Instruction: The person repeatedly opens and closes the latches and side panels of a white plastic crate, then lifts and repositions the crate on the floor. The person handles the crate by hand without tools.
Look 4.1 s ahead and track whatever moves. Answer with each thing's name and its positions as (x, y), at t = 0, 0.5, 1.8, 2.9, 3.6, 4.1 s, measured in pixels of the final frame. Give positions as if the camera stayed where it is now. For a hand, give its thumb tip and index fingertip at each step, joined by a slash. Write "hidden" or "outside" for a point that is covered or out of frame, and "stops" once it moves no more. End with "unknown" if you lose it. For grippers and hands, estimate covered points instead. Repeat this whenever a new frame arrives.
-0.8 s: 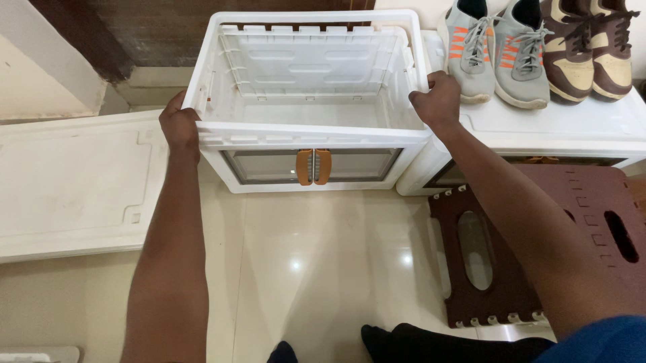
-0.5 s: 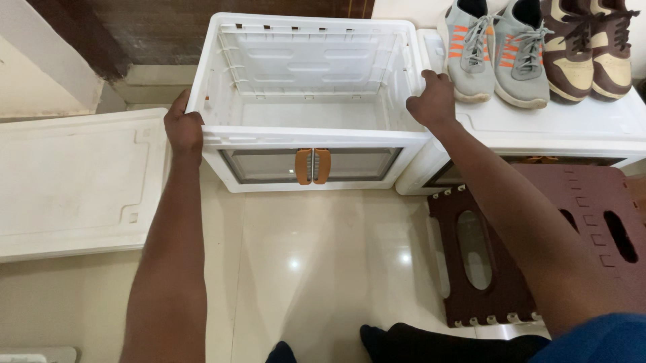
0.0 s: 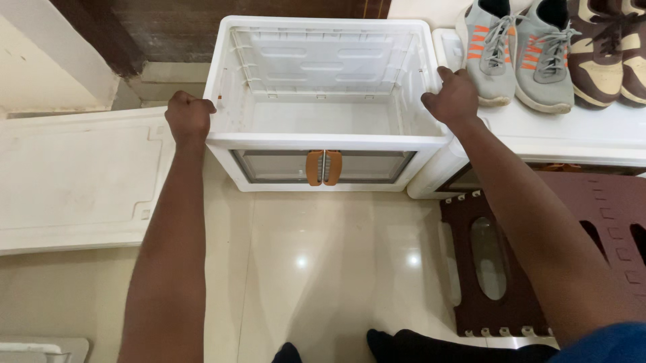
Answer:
left hand: (208, 109)/(200, 107) (205, 107)/(200, 82) (204, 105)/(204, 91) (207, 112)/(199, 83) (203, 112)/(193, 80) (202, 113)/(194, 81)
right hand: (428, 97)/(441, 69) (427, 89)/(436, 65) (430, 82)/(437, 58) (429, 95)/(444, 92) (424, 101)/(442, 84) (427, 103)/(445, 76)

